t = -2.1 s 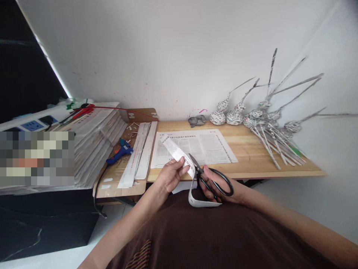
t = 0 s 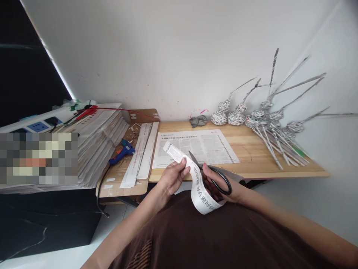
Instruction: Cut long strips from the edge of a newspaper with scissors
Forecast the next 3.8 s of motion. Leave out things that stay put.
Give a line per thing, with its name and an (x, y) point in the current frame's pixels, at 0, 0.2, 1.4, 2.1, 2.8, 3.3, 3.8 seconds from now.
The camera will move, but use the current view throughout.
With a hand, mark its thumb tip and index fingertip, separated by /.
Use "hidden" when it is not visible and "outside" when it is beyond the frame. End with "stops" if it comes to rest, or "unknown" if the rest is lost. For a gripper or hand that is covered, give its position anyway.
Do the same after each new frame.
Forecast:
long newspaper strip: (195, 176) (196, 178) (194, 182) (192, 190) (187, 198) (177, 203) (170, 209)
left hand: (187, 159)/(186, 159) (186, 160)/(185, 159) (187, 157)/(186, 158) (185, 157)/(187, 159) (184, 157)/(186, 157) (189, 161)/(189, 161) (193, 163)/(193, 165)

